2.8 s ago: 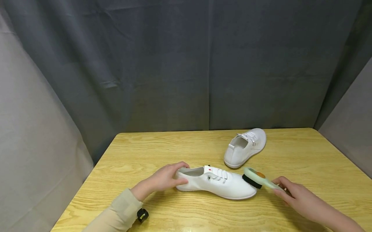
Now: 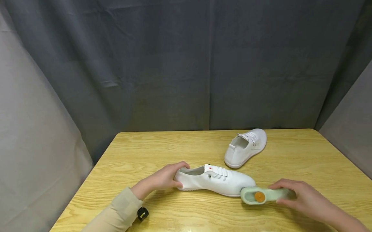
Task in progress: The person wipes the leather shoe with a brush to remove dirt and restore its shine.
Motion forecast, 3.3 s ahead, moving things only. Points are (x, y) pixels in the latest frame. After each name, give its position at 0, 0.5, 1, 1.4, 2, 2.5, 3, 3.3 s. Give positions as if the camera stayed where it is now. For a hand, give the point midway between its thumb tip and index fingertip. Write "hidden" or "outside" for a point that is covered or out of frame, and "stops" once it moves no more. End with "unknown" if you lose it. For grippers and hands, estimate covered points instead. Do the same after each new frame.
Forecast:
pale green shoe brush: (267, 195) (285, 184) (254, 180) (269, 178) (267, 170) (263, 165) stops
left hand: (192, 176) (192, 175) (192, 176) (192, 176) (193, 175) (193, 171) (190, 158) (194, 164)
right hand: (275, 194) (291, 184) (263, 180) (276, 181) (275, 172) (270, 167) stops

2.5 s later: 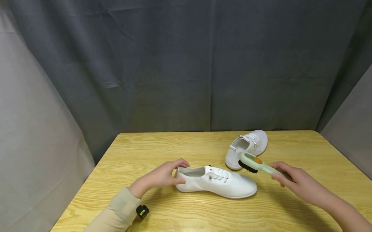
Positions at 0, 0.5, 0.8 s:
left hand: (193, 172) (191, 159) (194, 166)

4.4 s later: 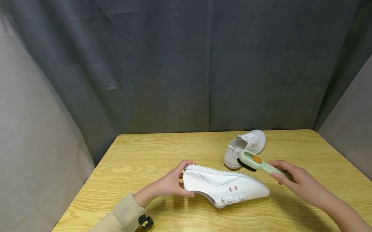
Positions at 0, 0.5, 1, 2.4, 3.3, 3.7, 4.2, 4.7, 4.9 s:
pale green shoe brush: (263, 166) (263, 165) (261, 165) (205, 176) (211, 178) (215, 171) (216, 179) (229, 164) (235, 159)
left hand: (201, 177) (201, 168) (200, 173) stops
right hand: (271, 167) (271, 167) (270, 167) (215, 177) (221, 177) (225, 170) (227, 178) (238, 166) (243, 162)

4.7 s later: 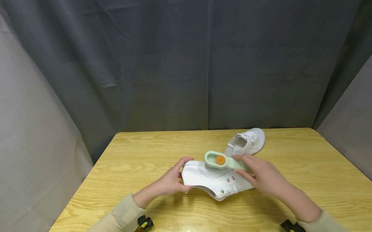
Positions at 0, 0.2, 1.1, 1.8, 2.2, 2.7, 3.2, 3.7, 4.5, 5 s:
pale green shoe brush: (228, 162) (234, 158) (235, 162) (225, 186) (241, 164) (232, 189) (246, 164) (229, 188) (235, 187) (253, 169)
right hand: (237, 164) (242, 161) (244, 165) (234, 184) (250, 166) (242, 188) (255, 167) (239, 185) (245, 187) (261, 172)

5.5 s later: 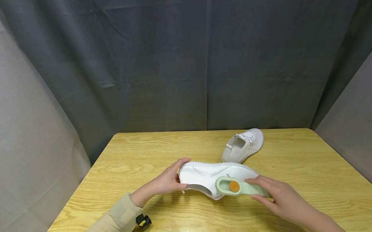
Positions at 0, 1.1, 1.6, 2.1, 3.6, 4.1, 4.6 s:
pale green shoe brush: (241, 188) (242, 194) (268, 168) (251, 187) (290, 184) (263, 181) (278, 168)
right hand: (252, 187) (252, 192) (276, 172) (261, 186) (298, 184) (273, 183) (284, 169)

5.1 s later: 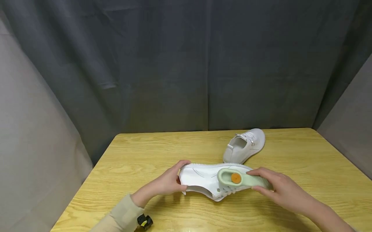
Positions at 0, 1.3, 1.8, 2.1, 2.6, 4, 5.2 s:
white leather shoe: (216, 180) (221, 183) (223, 189) (227, 194) (226, 190) (225, 182) (225, 182)
pale green shoe brush: (244, 179) (261, 160) (260, 162) (260, 162) (260, 162) (262, 163) (265, 162)
left hand: (195, 173) (194, 175) (195, 180) (196, 184) (197, 180) (198, 174) (195, 177)
right hand: (253, 180) (270, 162) (269, 163) (269, 164) (269, 164) (271, 164) (275, 164)

